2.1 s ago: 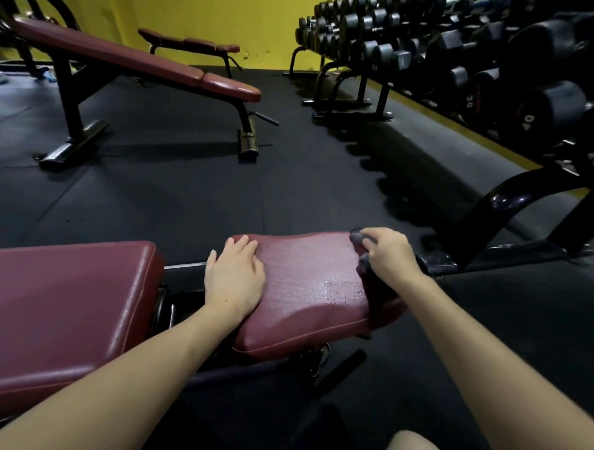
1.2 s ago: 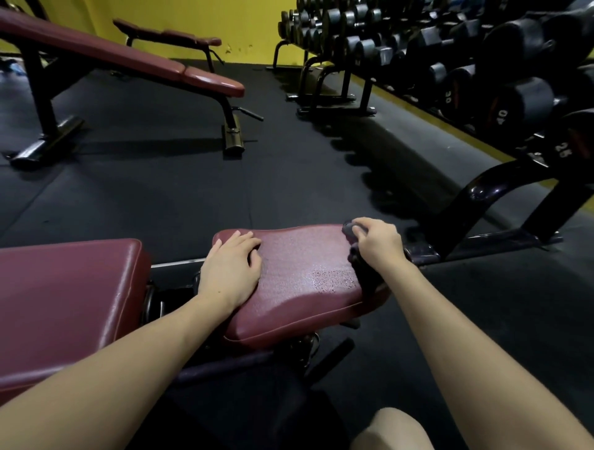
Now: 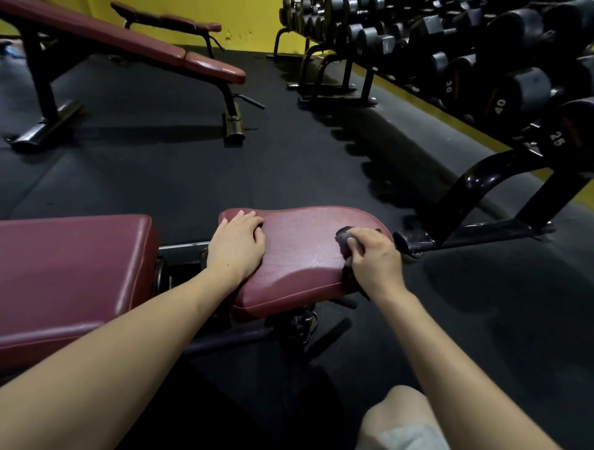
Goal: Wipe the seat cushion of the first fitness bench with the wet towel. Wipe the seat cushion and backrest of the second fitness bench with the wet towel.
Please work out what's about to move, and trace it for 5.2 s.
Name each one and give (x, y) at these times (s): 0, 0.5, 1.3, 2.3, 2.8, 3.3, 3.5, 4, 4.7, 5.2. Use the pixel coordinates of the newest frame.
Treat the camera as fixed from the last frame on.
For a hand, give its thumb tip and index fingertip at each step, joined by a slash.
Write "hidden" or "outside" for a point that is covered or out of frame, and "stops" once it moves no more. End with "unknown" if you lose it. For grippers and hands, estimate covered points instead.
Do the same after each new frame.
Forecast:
dark gray towel: (346, 247) (338, 251) (248, 265) (321, 213) (352, 230) (271, 208) outside hidden outside outside
left hand: (255, 228)/(261, 221) (245, 231)/(249, 226) (198, 262)/(208, 247) (244, 244)/(246, 226) (261, 245)/(261, 228) (165, 223)/(201, 215) outside/(98, 30) unknown
right hand: (354, 243)/(346, 243) (349, 247)/(339, 250) (226, 284)/(221, 279) (321, 198)/(315, 202) (360, 226)/(354, 223) (288, 210)/(279, 207) outside unknown

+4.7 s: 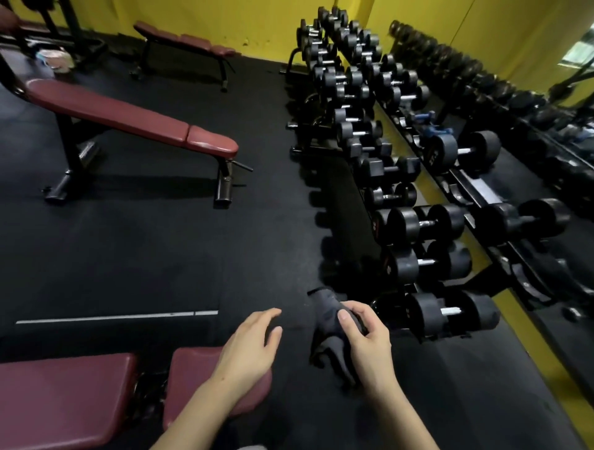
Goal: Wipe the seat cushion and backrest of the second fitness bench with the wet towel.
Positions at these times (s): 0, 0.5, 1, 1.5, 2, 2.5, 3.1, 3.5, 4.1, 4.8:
dark gray towel: (329, 332) (330, 208) (281, 135) (187, 95) (107, 76) (32, 35) outside outside outside outside
left hand: (277, 326)/(277, 307) (300, 201)/(298, 195) (266, 140)/(268, 135) (176, 95)/(169, 89) (107, 81)/(93, 79) (13, 40)/(5, 38) outside outside outside outside
right hand: (340, 317)/(338, 310) (334, 195)/(332, 191) (288, 117)/(287, 117) (189, 84)/(184, 90) (111, 71)/(106, 70) (35, 34)/(32, 28) outside outside outside outside

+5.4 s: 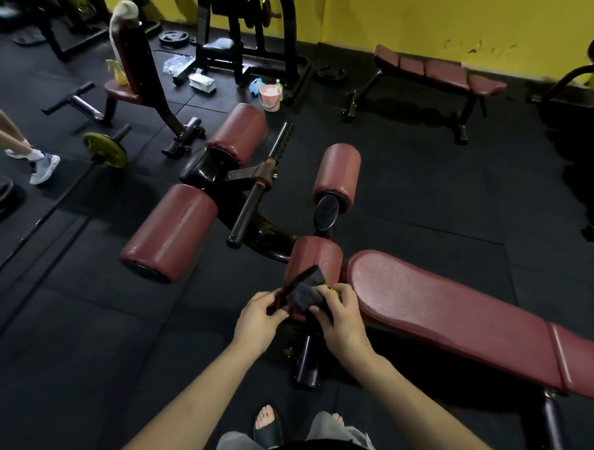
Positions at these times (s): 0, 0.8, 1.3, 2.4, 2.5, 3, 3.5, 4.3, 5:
dark gray towel: (307, 291) (313, 269) (311, 299) (312, 293) (311, 290) (303, 294) (309, 275) (305, 283) (326, 243)
left hand: (287, 308)/(285, 293) (288, 304)/(281, 289) (289, 310)/(291, 285) (283, 299)/(284, 285) (285, 300)/(283, 284) (279, 301)/(282, 286) (280, 297)/(281, 286) (280, 302)/(283, 290) (285, 299)/(283, 284)
right hand: (314, 308)/(317, 288) (323, 280)/(325, 264) (320, 313)/(323, 293) (319, 306)/(322, 291) (322, 299)/(323, 283) (313, 305)/(314, 287) (318, 284)/(320, 271) (319, 288)/(318, 272) (334, 246)/(340, 234)

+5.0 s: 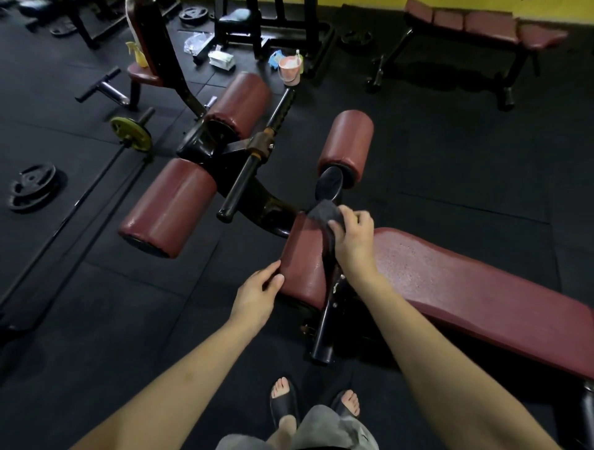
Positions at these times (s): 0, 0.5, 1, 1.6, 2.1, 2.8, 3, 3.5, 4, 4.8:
dark gray towel: (325, 217) (319, 237) (304, 268) (303, 266) (314, 290) (324, 291) (326, 280) (281, 218) (164, 164) (133, 206)
left hand: (279, 275)/(279, 260) (275, 277)/(279, 260) (274, 278)/(279, 261) (275, 285)/(282, 263) (279, 276)/(282, 259) (288, 273)/(279, 257) (288, 273)/(280, 258) (219, 232)/(222, 214) (106, 209)/(114, 195) (130, 216)/(140, 202)
right hand: (333, 220)/(341, 207) (327, 243)/(331, 227) (318, 278)/(319, 257) (318, 277)/(319, 259) (322, 305)/(325, 283) (327, 302)/(331, 284) (333, 288)/(334, 271) (283, 216)/(290, 199) (167, 163)/(180, 145) (136, 216)/(142, 204)

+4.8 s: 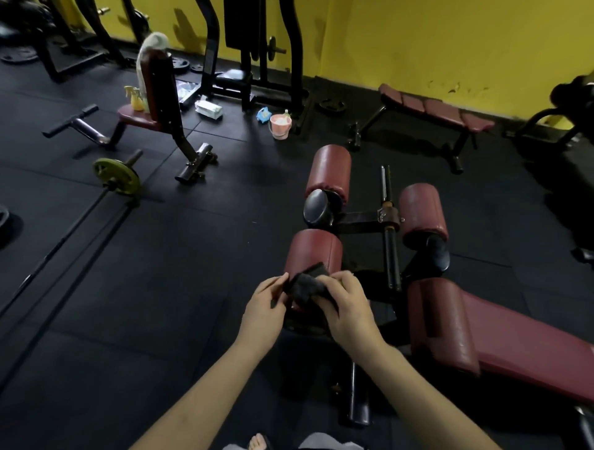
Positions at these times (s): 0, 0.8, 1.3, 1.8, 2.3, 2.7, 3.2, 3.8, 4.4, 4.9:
dark gray towel: (308, 285) (313, 228) (317, 229) (310, 243) (310, 281) (311, 274) (317, 246) (317, 238) (321, 234) (322, 234)
left hand: (284, 293)/(289, 276) (284, 289)/(283, 274) (275, 291)/(280, 277) (277, 294)/(280, 282) (287, 293)/(283, 276) (281, 295)/(282, 277) (277, 294)/(281, 279) stops
right hand: (317, 296)/(316, 282) (320, 231)/(322, 222) (324, 231)/(328, 223) (317, 245)/(320, 236) (320, 291)/(321, 278) (319, 285)/(318, 272) (323, 253)/(326, 242) (323, 243)/(326, 236) (328, 240)/(331, 229) (330, 237)/(332, 227)

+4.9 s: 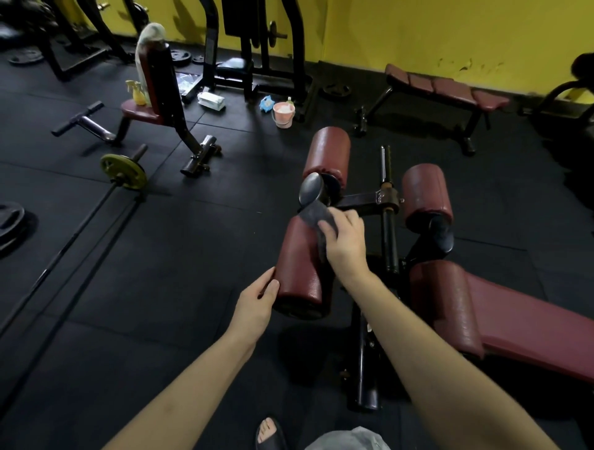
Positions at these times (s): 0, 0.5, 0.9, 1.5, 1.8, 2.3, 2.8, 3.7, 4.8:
dark gray towel: (316, 216) (304, 240) (312, 263) (312, 245) (302, 240) (305, 274) (324, 250) (374, 208) (327, 137)
left hand: (275, 280)/(273, 266) (275, 281)/(275, 266) (275, 279)/(276, 264) (272, 284)/(273, 271) (266, 286)/(278, 275) (284, 280)/(286, 265) (277, 281)/(277, 265) (316, 216)/(311, 200) (318, 157)/(315, 150)
right hand: (324, 220)/(327, 210) (315, 247)/(315, 235) (320, 274)/(320, 258) (320, 256)/(322, 241) (314, 246)/(316, 233) (315, 284)/(313, 269) (330, 264)/(333, 250) (377, 199)/(374, 189) (334, 139)/(334, 132)

